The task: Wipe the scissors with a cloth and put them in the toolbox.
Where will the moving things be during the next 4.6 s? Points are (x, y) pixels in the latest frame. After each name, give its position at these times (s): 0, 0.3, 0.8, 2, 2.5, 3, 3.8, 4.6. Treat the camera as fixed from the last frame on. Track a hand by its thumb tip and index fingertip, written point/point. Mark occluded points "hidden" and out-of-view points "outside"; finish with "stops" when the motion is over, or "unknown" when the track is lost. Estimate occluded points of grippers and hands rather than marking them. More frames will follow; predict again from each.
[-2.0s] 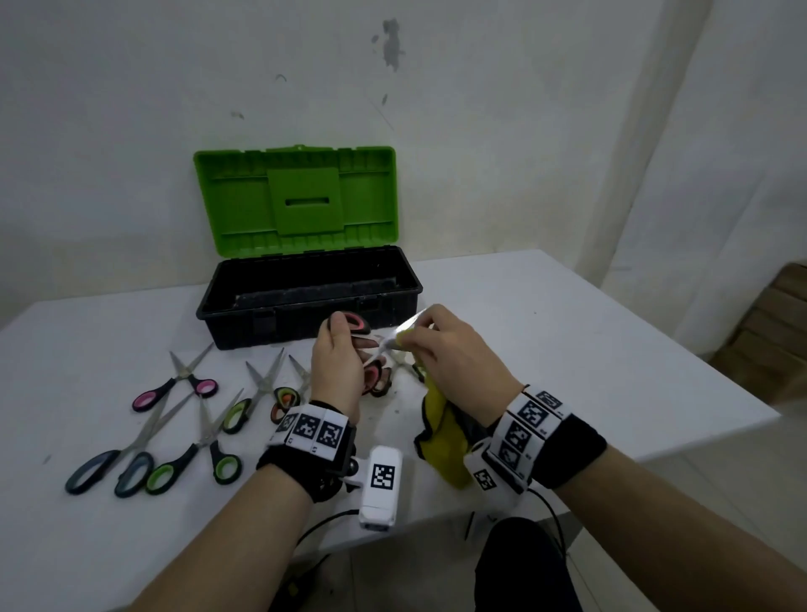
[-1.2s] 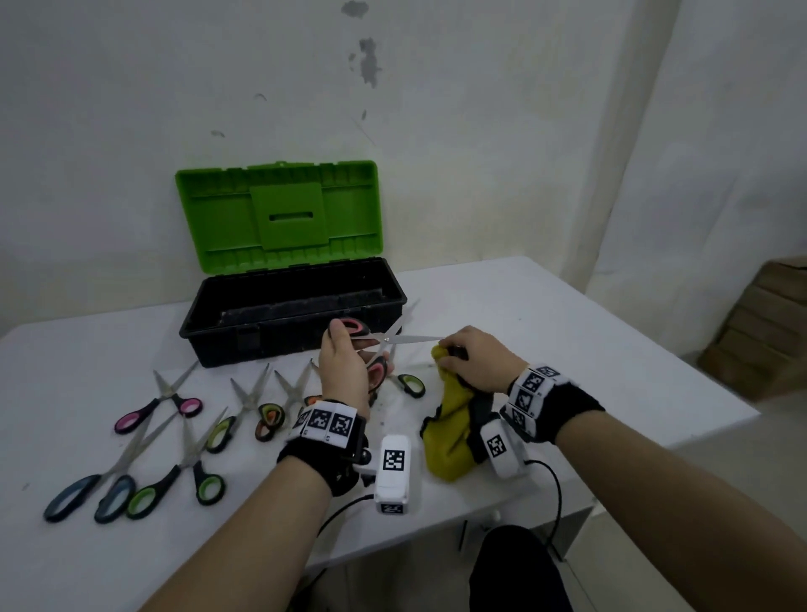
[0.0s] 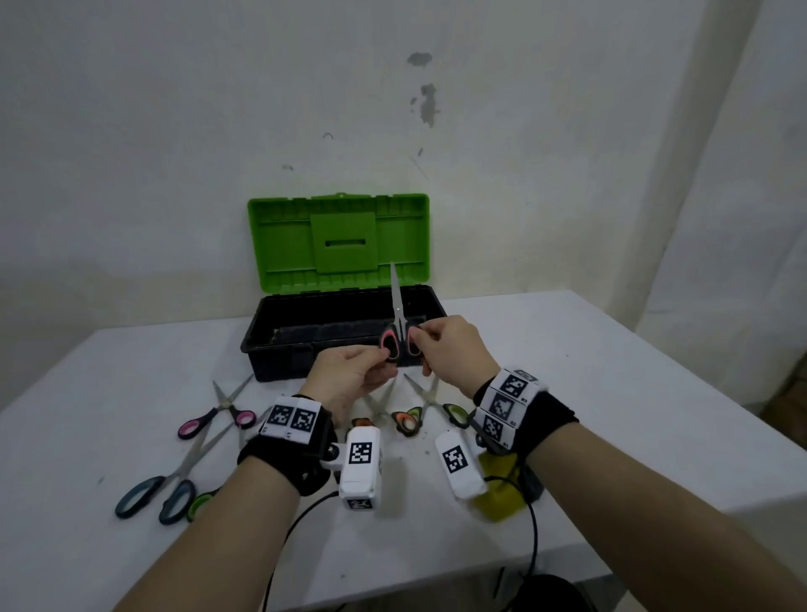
red-and-black handled scissors: (400, 322) (393, 316) (399, 272) hidden hidden hidden hidden hidden
yellow and grey cloth: (503, 486) (503, 486) (503, 486) (503, 486) (503, 486) (496, 459) (491, 462) (491, 443)
green-and-black handled scissors: (431, 401) (431, 401) (431, 401) (431, 401) (431, 401) (431, 401) (437, 395) (423, 358)
left hand: (384, 353)/(388, 357) (381, 341)/(386, 347) (301, 295)/(290, 286) (259, 350)/(249, 343) (375, 398)/(377, 406) (417, 410)/(411, 415) (426, 403)/(418, 405) (409, 363)/(414, 373)
right hand: (414, 326)/(414, 349) (399, 317)/(410, 331) (390, 279)/(421, 292) (370, 323)/(382, 329) (454, 370)/(453, 381) (507, 391)/(508, 387) (503, 394)/(500, 390) (497, 360)/(487, 359)

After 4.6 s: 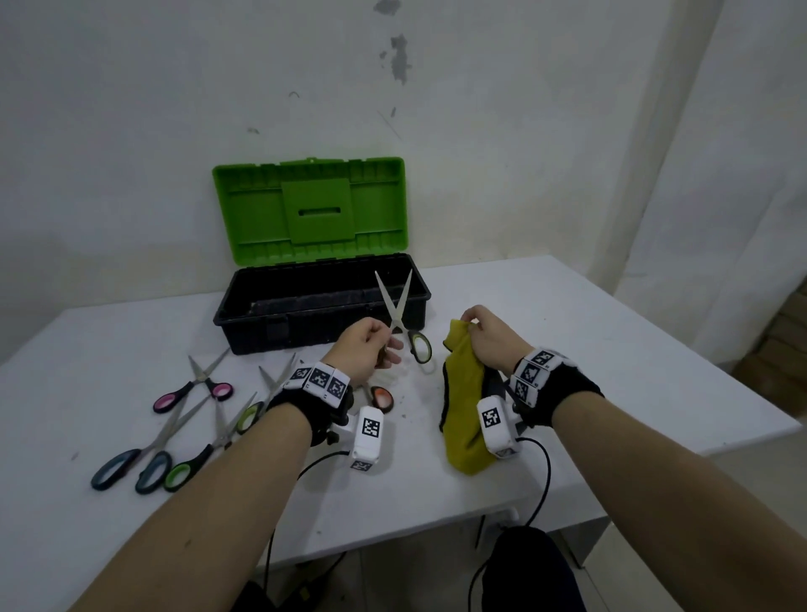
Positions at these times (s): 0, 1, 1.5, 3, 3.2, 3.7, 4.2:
yellow and grey cloth: (465, 404) (447, 410) (453, 400) (455, 398) (459, 388) (464, 384) (458, 385)
green-and-black handled scissors: (398, 324) (395, 343) (393, 344) (400, 348) (399, 350) (399, 338) (383, 333)
left hand: (385, 329)/(389, 339) (412, 355)/(383, 368) (410, 354)/(382, 366) (418, 359)/(385, 368) (415, 364)/(385, 374) (386, 350)/(389, 348) (376, 317)/(380, 324)
right hand: (472, 324)/(462, 323) (405, 340)/(401, 333) (410, 329)/(408, 329) (412, 339)/(408, 334) (434, 318)/(432, 318) (447, 308)/(442, 307) (431, 310)/(424, 305)

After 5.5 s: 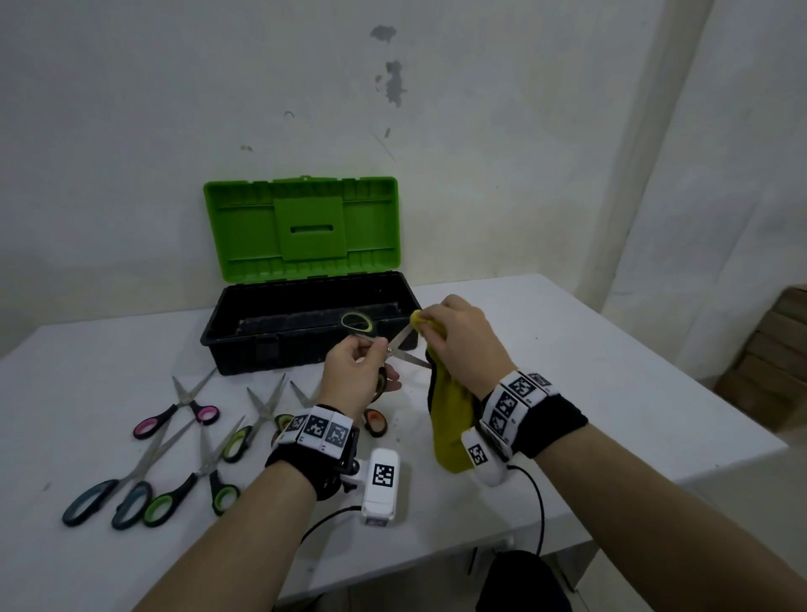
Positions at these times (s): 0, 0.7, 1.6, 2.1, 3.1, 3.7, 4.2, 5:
yellow and grey cloth: (450, 404) (445, 412) (455, 411) (431, 408) (388, 413) (397, 419) (391, 417) (411, 424)
green-and-black handled scissors: (387, 350) (392, 350) (399, 354) (385, 346) (337, 359) (344, 361) (342, 355) (350, 359)
left hand: (381, 339)/(385, 352) (388, 343)/(389, 356) (393, 347)/(393, 360) (383, 343)/(385, 357) (323, 349)/(328, 348) (317, 332)/(338, 338) stops
right hand: (419, 322)/(416, 319) (411, 330)/(410, 329) (420, 343)/(417, 336) (399, 332)/(400, 334) (351, 353)/(346, 348) (355, 358)/(355, 362) (353, 355)/(349, 356) (369, 355)/(365, 354)

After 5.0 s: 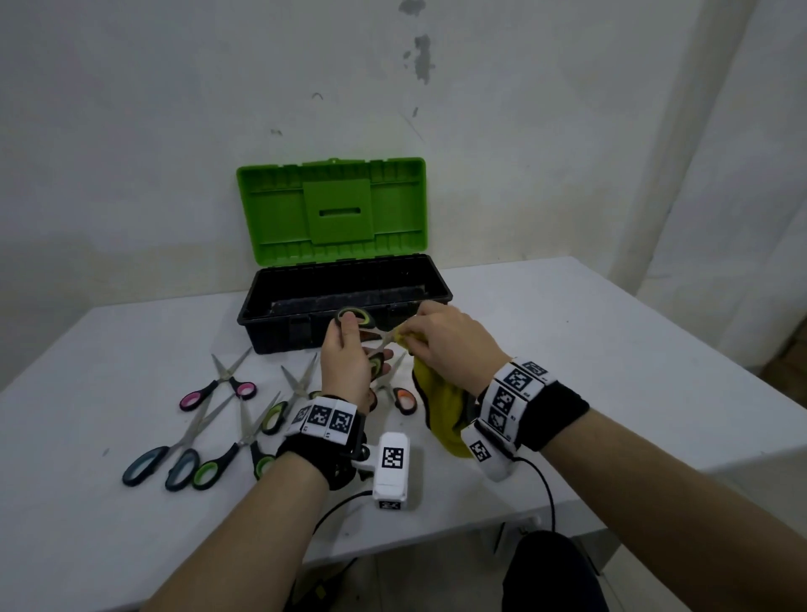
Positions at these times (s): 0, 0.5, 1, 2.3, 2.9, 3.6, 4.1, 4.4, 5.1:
yellow and grey cloth: (443, 401) (435, 402) (441, 404) (463, 395) (446, 403) (445, 397) (457, 366) (470, 365) (479, 372)
green-and-black handled scissors: (382, 338) (383, 335) (379, 334) (398, 340) (397, 333) (392, 330) (393, 330) (397, 336) (403, 338)
left hand: (348, 310)/(368, 317) (359, 310)/(378, 316) (357, 306)/(378, 313) (365, 313)/(382, 320) (355, 309)/(375, 310) (352, 304)/(369, 309) (350, 309)/(369, 316) (381, 321)/(381, 323) (400, 341)/(382, 335)
right hand: (401, 334)/(396, 333) (394, 340)/(386, 337) (390, 342)/(385, 346) (432, 312)/(430, 314) (410, 335)/(409, 335) (425, 320)/(428, 335) (451, 278)/(444, 284) (471, 277)/(461, 282) (470, 303)/(473, 292)

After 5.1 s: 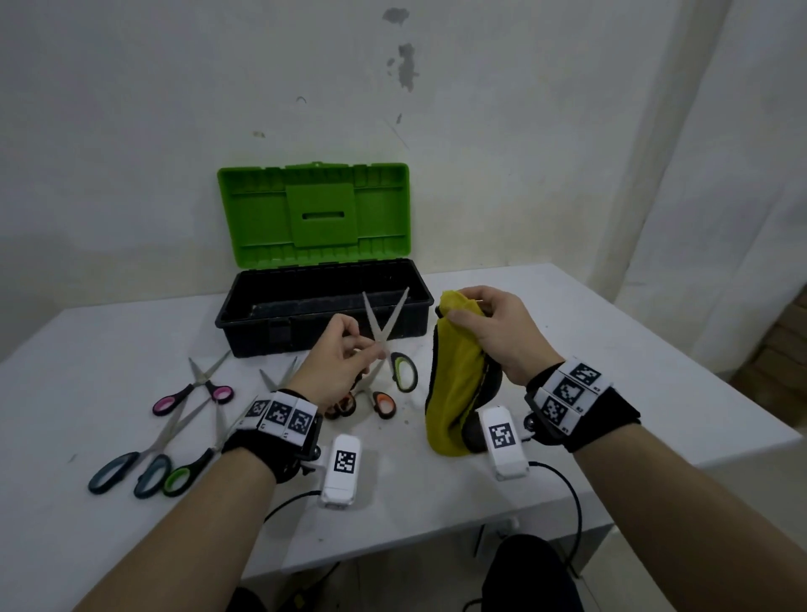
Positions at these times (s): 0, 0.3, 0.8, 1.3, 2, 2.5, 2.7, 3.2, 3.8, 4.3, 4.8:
yellow and grey cloth: (456, 376) (449, 393) (441, 408) (451, 397) (446, 408) (450, 397) (455, 396) (450, 403) (447, 400) (452, 398) (454, 400)
green-and-black handled scissors: (382, 342) (387, 348) (392, 360) (395, 363) (400, 357) (400, 360) (398, 361) (394, 358) (404, 360) (400, 363) (396, 364)
left hand: (379, 345)/(361, 338) (389, 351)/(386, 342) (400, 362)/(389, 355) (401, 368)/(384, 365) (402, 360)/(387, 357) (404, 367)/(388, 360) (404, 367)/(386, 360) (401, 361)/(383, 358) (408, 368)/(393, 360) (404, 372)/(389, 364) (387, 370)/(398, 365)
right hand: (448, 308)/(451, 297) (439, 333)/(435, 326) (417, 353)/(410, 347) (439, 330)/(430, 327) (421, 358)/(413, 352) (438, 337)/(428, 330) (439, 325)/(431, 319) (431, 348)/(421, 344) (422, 339)/(423, 333) (432, 335)/(429, 332) (430, 332)/(428, 330)

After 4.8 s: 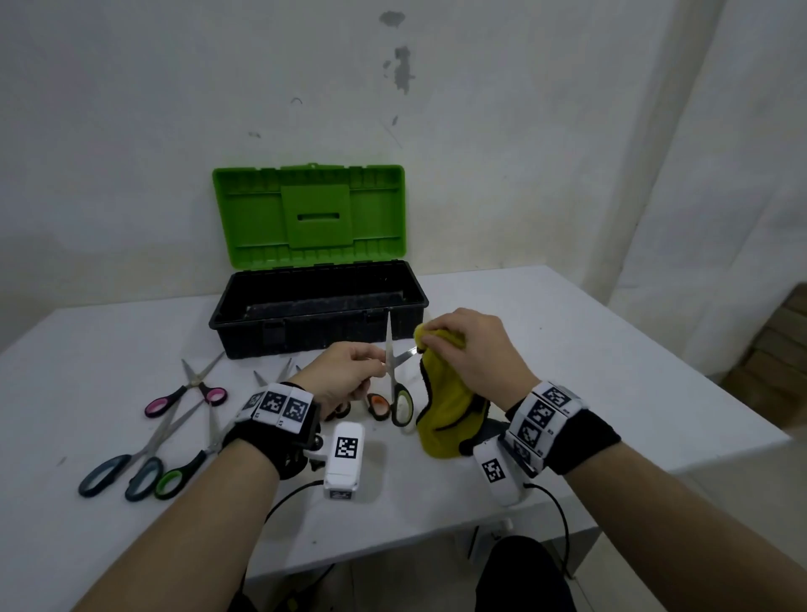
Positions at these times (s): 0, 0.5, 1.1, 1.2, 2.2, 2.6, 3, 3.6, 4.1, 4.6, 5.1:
green-and-black handled scissors: (391, 366) (402, 349) (386, 335) (384, 335) (377, 349) (384, 341) (383, 338) (387, 346) (383, 347) (385, 345) (387, 342)
left hand: (381, 372)/(392, 367) (397, 345)/(392, 337) (384, 325)/(381, 320) (382, 322)/(381, 322) (377, 336)/(381, 339) (383, 325)/(386, 329) (386, 325)/(389, 329) (383, 336)/(384, 339) (377, 333)/(378, 339) (379, 335)/(381, 339) (382, 330)/(386, 330)
right hand: (425, 334)/(422, 332) (409, 341)/(407, 331) (404, 341)/(401, 332) (403, 344)/(400, 335) (421, 337)/(414, 327) (417, 338)/(408, 327) (405, 337)/(399, 332) (424, 344)/(412, 343) (428, 322)/(422, 316) (410, 327)/(404, 321) (412, 329)/(405, 325)

